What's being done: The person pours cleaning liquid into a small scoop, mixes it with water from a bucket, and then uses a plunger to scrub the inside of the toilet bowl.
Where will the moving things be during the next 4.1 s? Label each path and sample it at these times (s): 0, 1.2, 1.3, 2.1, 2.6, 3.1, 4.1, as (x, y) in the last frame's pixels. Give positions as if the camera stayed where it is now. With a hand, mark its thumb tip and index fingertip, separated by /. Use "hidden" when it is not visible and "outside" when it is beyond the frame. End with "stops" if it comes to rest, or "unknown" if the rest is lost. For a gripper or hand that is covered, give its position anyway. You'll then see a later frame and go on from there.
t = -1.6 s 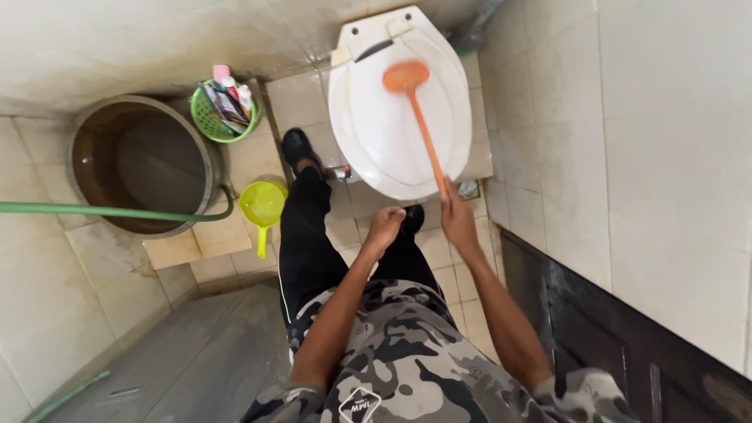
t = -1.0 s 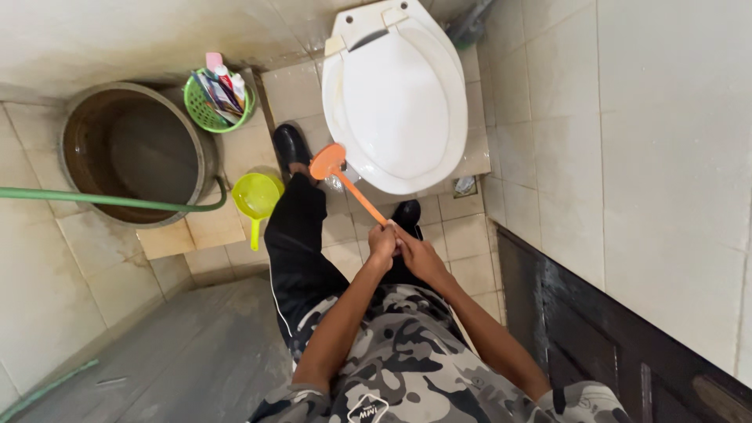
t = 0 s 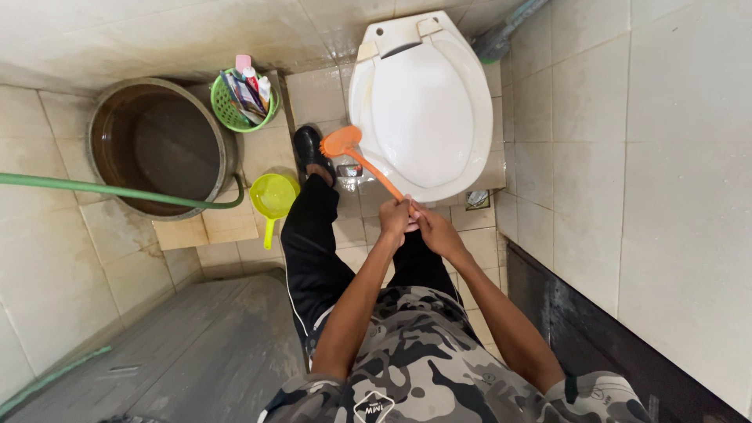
orange long-handled toilet brush: (370, 168) (403, 219) (395, 212) (366, 152) (386, 126) (360, 120) (524, 144)
left hand: (408, 198)/(413, 206) (426, 246)/(428, 255) (420, 235)/(422, 244) (392, 182)/(393, 185) (401, 163)/(399, 175) (378, 155)/(375, 167) (476, 203)/(468, 197)
right hand: (418, 216)/(412, 202) (434, 265)/(429, 251) (427, 253)/(419, 249) (400, 206)/(391, 193) (409, 182)/(402, 167) (388, 177)/(378, 162) (503, 195)/(512, 183)

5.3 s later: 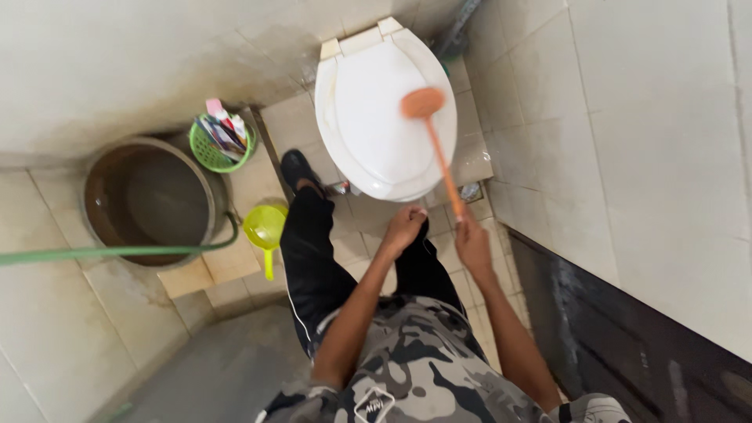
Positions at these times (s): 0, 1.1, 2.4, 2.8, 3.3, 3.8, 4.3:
orange long-handled toilet brush: (438, 150) (453, 282) (375, 269) (402, 251) (426, 239) (436, 227) (426, 221)
white toilet lid: (385, 114) (385, 114) (385, 114) (385, 114) (385, 114) (344, 122) (336, 117)
left hand: (424, 211)/(422, 210) (378, 327)/(375, 316) (382, 315)/(389, 316) (412, 300)/(413, 309) (355, 235)/(358, 234) (361, 183)/(362, 186) (355, 184)/(358, 178)
right hand: (463, 218)/(467, 200) (461, 340)/(456, 339) (385, 336)/(378, 329) (402, 324)/(405, 309) (430, 309)/(435, 295) (428, 280)/(434, 272) (421, 279)/(428, 272)

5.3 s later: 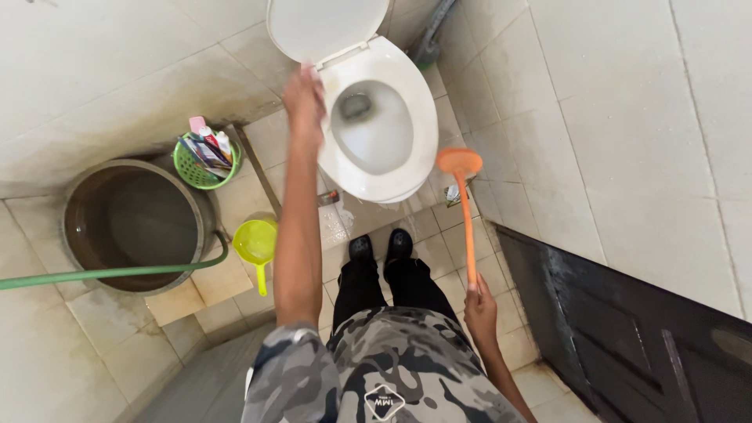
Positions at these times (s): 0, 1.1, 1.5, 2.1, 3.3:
orange long-handled toilet brush: (465, 209) (443, 133) (453, 170) (440, 247) (306, 182)
white toilet lid: (327, 20) (352, 45) (352, 45) hidden hidden
yellow-green plastic water scoop: (256, 244) (256, 244) (256, 244) (256, 244) (264, 212)
left hand: (311, 75)/(317, 90) (422, 223)/(418, 215) (447, 251)/(439, 245) (421, 309)/(416, 297) (297, 231)/(302, 232)
right hand: (470, 285)/(473, 271) (462, 180)/(464, 164) (469, 223)/(471, 206) (453, 307)/(458, 288) (303, 229)/(306, 236)

